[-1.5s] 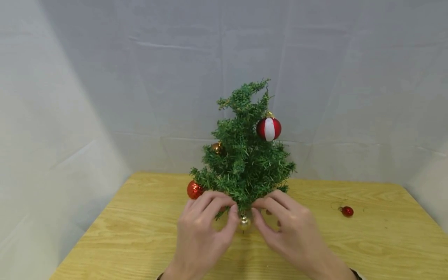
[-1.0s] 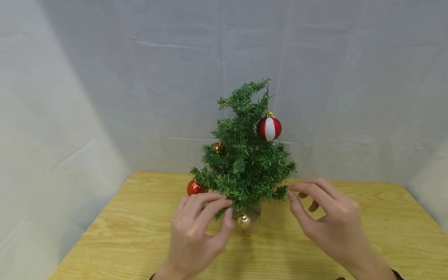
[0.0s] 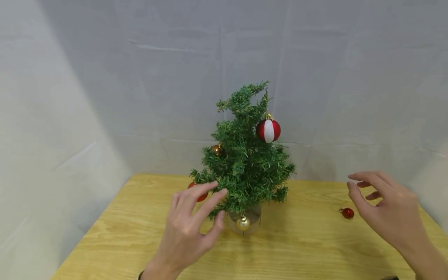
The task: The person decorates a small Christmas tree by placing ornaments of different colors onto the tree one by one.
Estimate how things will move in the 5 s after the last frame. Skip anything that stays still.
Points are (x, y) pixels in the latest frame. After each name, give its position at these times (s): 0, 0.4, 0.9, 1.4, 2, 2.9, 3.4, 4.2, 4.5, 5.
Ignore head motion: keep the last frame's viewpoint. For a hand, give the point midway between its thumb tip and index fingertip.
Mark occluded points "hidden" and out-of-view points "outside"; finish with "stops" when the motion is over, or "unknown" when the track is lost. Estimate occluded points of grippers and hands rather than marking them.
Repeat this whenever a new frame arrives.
small shiny red ball ornament: (347, 213) (347, 213) (347, 213) (347, 213) (351, 213) (352, 208) (350, 207) (344, 204) stops
right hand: (340, 182) (347, 185) (339, 202) (334, 212) (334, 215) (335, 210) (335, 209) (330, 207) (328, 206) (325, 205)

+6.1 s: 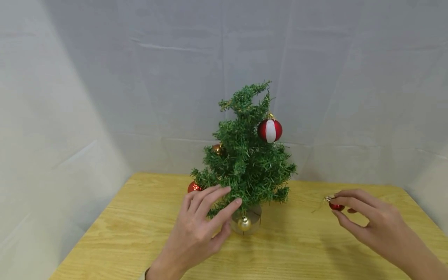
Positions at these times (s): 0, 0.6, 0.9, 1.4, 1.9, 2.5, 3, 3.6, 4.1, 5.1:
small shiny red ball ornament: (337, 205) (329, 206) (323, 210) (310, 213) (303, 205) (292, 203) (288, 205) (284, 209) (282, 212) (288, 215)
left hand: (229, 206) (228, 206) (228, 206) (230, 202) (233, 204) (241, 207) (250, 213) (257, 214) (258, 209) (245, 210)
right hand: (323, 210) (317, 215) (312, 217) (301, 221) (295, 214) (284, 211) (281, 212) (278, 217) (274, 221) (275, 223)

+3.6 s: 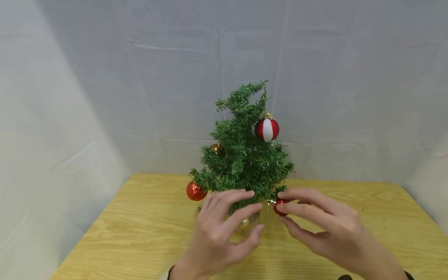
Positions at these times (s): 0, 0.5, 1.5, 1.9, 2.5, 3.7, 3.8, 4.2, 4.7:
small shiny red ball ornament: (281, 207) (279, 211) (285, 213) (295, 220) (295, 221) (258, 208) (254, 205) (248, 190) (248, 174)
left hand: (254, 212) (255, 208) (243, 208) (244, 210) (243, 211) (229, 191) (226, 187) (222, 169) (224, 151)
right hand: (275, 216) (271, 220) (272, 221) (275, 222) (270, 218) (261, 194) (259, 190) (251, 172) (245, 155)

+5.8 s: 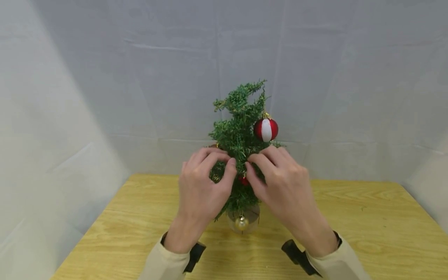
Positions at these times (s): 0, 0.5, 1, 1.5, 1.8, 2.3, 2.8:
left hand: (227, 161) (200, 169) (184, 181) (185, 196) (193, 196) (213, 193) (217, 195)
right hand: (242, 165) (262, 166) (294, 168) (311, 179) (315, 184) stops

